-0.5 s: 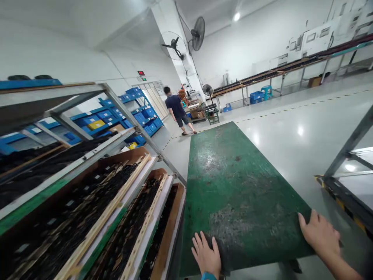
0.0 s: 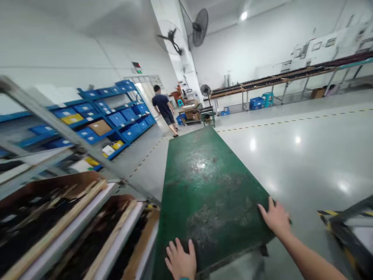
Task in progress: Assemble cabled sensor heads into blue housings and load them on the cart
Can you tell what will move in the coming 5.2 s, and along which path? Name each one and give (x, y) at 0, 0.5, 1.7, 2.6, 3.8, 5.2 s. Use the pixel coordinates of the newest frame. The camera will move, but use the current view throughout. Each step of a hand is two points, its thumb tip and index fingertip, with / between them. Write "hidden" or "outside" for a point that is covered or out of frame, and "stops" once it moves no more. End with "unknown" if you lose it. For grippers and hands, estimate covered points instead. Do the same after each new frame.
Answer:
green-topped platform cart: (205, 185) (191, 166) (179, 153) (182, 154) (186, 149) (181, 154)
left hand: (186, 242)/(175, 242) (191, 215)/(181, 216) (185, 189)/(175, 191) (188, 187)/(179, 190) (189, 181)/(180, 183) (185, 187)/(176, 191)
right hand: (259, 203)/(268, 197) (248, 176)/(253, 171) (225, 155)/(228, 152) (227, 154)/(230, 150) (228, 153)/(233, 150) (224, 154)/(228, 149)

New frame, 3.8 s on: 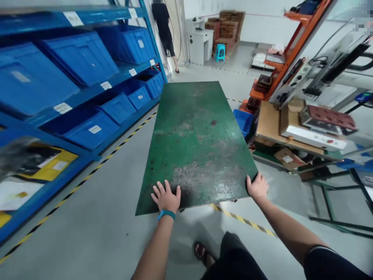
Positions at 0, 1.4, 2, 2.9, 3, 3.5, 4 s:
green-topped platform cart: (194, 135) (183, 142) (174, 147) (179, 139) (179, 140) (179, 142) (180, 138)
left hand: (177, 186)/(165, 180) (168, 194)/(156, 189) (162, 193)/(154, 188) (160, 189)/(155, 185) (161, 188)/(156, 185) (159, 186)/(153, 184) (159, 184)/(152, 181)
right hand: (248, 174)/(259, 172) (242, 176)/(253, 171) (238, 175)/(246, 170) (237, 173)/(247, 168) (236, 173)/(246, 168) (230, 169)/(239, 164) (233, 168)/(242, 163)

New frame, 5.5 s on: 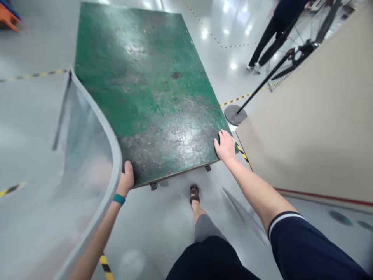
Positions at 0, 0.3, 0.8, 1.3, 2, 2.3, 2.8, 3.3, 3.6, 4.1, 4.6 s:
green-topped platform cart: (149, 89) (124, 80) (132, 80) (135, 89) (155, 71) (149, 64) (136, 57) (122, 55) (120, 49) (140, 38) (141, 47)
left hand: (130, 162)/(113, 159) (106, 160)/(89, 155) (97, 161)/(81, 155) (91, 152)/(84, 148) (112, 130)/(104, 124) (110, 124)/(100, 119) (107, 112)/(98, 108) (94, 106)/(83, 104) (103, 100)/(90, 99) (128, 103)/(113, 105) (135, 101)/(120, 106)
right hand: (215, 140)/(218, 133) (211, 139)/(215, 131) (218, 135)/(220, 128) (208, 140)/(211, 133) (210, 117)/(213, 115) (205, 112)/(208, 109) (204, 100)/(206, 98) (192, 94)/(195, 92) (198, 88)/(201, 86) (213, 85)/(215, 81) (214, 85)/(216, 80)

